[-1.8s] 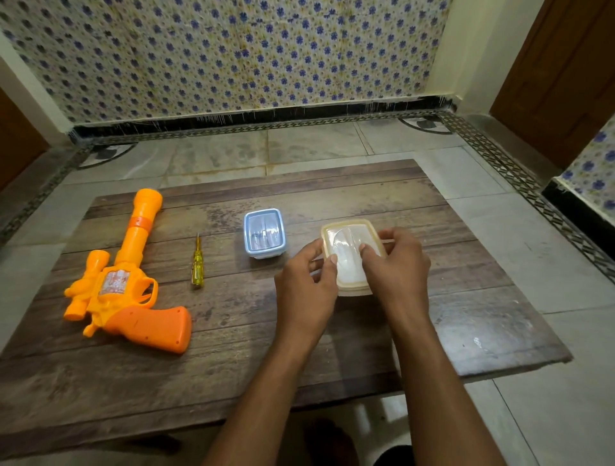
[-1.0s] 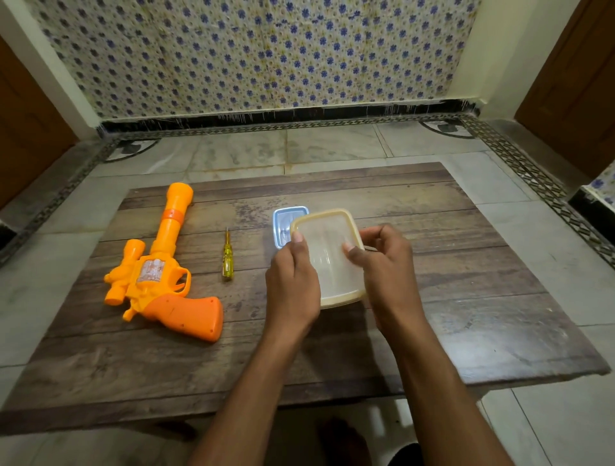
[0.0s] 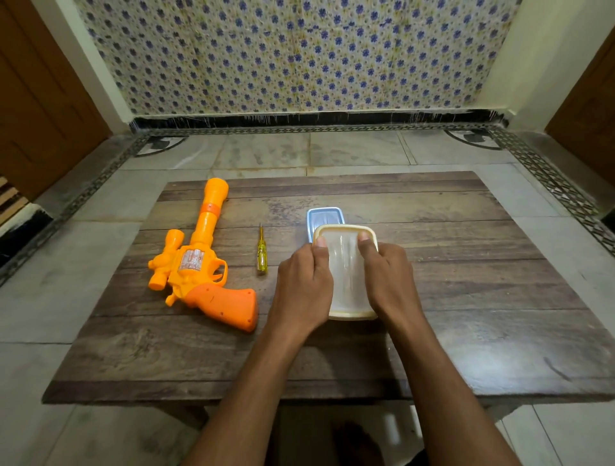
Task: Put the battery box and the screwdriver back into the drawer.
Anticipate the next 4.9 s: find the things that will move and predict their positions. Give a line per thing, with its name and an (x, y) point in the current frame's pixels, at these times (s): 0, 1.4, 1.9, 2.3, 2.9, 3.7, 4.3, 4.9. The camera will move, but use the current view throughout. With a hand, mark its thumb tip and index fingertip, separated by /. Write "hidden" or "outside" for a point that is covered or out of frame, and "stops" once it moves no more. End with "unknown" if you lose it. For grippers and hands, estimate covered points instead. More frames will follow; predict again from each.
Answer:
cream-rimmed plastic container: (346, 272) (311, 259) (285, 240) (292, 199) outside hidden hidden hidden
small blue battery box: (325, 220) (325, 220) (332, 228) (349, 191) outside hidden hidden hidden
yellow screwdriver: (261, 252) (264, 250) (240, 235) (257, 194) outside hidden hidden hidden
left hand: (321, 235)/(329, 268) (294, 248)/(294, 249) (269, 227)/(271, 230) (277, 187)/(283, 198) outside unknown
right hand: (369, 231)/(354, 263) (354, 217)/(350, 241) (349, 218)/(352, 228) (368, 185)/(366, 189) outside unknown

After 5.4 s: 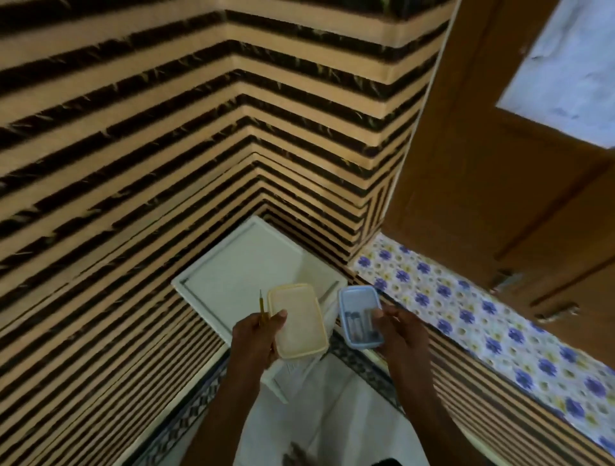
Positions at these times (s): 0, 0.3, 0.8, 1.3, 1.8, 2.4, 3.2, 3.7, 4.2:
cream-rimmed plastic container: (298, 321) (275, 296) (267, 283) stops
small blue battery box: (361, 316) (319, 276) (289, 263) stops
yellow screwdriver: (262, 313) (246, 295) (244, 292) (229, 299) (232, 299) (238, 305) stops
ribbed white drawer flap with orange handle: (312, 349) (312, 349) (312, 349) (312, 349) (312, 349) (312, 349) (310, 338) (326, 349) (336, 349)
left hand: (285, 315)/(278, 334) (263, 293)/(263, 306) (255, 283)/(257, 293) (237, 300)/(237, 305) (241, 305)/(240, 306) (260, 322)/(247, 324) (283, 359)/(269, 346) (285, 359)/(271, 347) (283, 365)/(276, 347)
right hand: (379, 315)/(373, 316) (328, 269)/(329, 273) (296, 254)/(302, 258) (292, 253)/(298, 254) (293, 250)/(299, 250) (320, 273)/(328, 273) (325, 364)/(313, 350) (352, 383)/(344, 375) (354, 364)/(348, 365)

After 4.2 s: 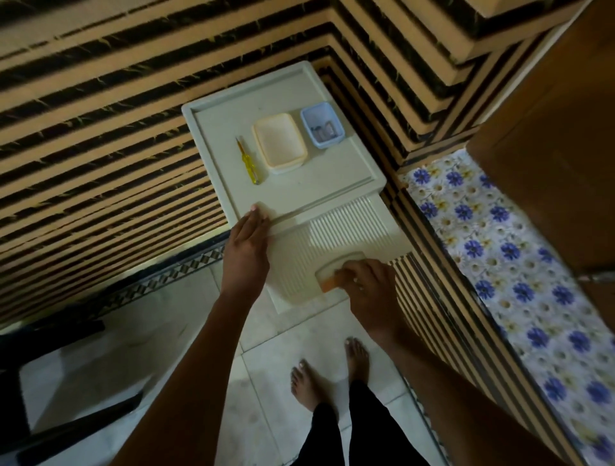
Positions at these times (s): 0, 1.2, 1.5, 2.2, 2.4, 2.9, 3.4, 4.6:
cream-rimmed plastic container: (280, 141) (281, 142) (284, 143) (338, 250) (348, 275) (309, 244) (307, 237) (316, 238)
small blue battery box: (323, 125) (323, 124) (323, 126) (382, 232) (379, 261) (343, 233) (336, 224) (346, 228)
ribbed white drawer flap with orange handle: (334, 250) (314, 229) stops
left hand: (264, 238)/(266, 218) (267, 156)/(262, 147) (268, 148)/(257, 147) (319, 262)/(314, 252) (329, 287)/(323, 279) (297, 252)/(290, 246) (309, 249)/(300, 252) (315, 259)/(316, 258)
right hand: (347, 275)/(340, 272) (337, 133)/(350, 128) (344, 126)/(347, 132) (406, 235)/(402, 232) (401, 262)/(396, 262) (359, 237)/(355, 238) (342, 235)/(346, 235) (356, 235)/(357, 231)

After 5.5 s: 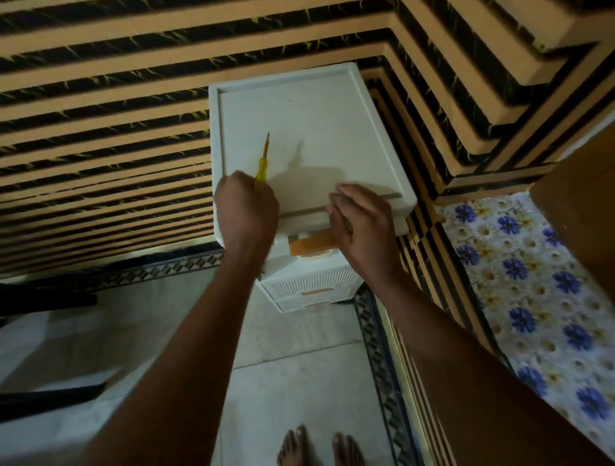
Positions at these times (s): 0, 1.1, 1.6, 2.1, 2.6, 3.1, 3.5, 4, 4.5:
ribbed white drawer flap with orange handle: (309, 241) (309, 241) (309, 241) (311, 240) (335, 273) (329, 272) (321, 249) (324, 250) (316, 252)
left hand: (255, 187)/(260, 196) (284, 250)/(282, 247) (289, 264)/(283, 254) (263, 250)/(257, 228) (252, 241)/(256, 212) (262, 264)/(251, 215) (253, 254)/(248, 215) (248, 247)/(246, 216) (259, 264)/(245, 218)
right hand: (335, 203)/(336, 194) (336, 216)/(339, 194) (333, 217)/(337, 197) (328, 253)/(324, 239) (331, 310)/(340, 314) (329, 365)/(334, 319) (313, 305)/(320, 266) (308, 294)/(332, 268) (310, 292)/(320, 277)

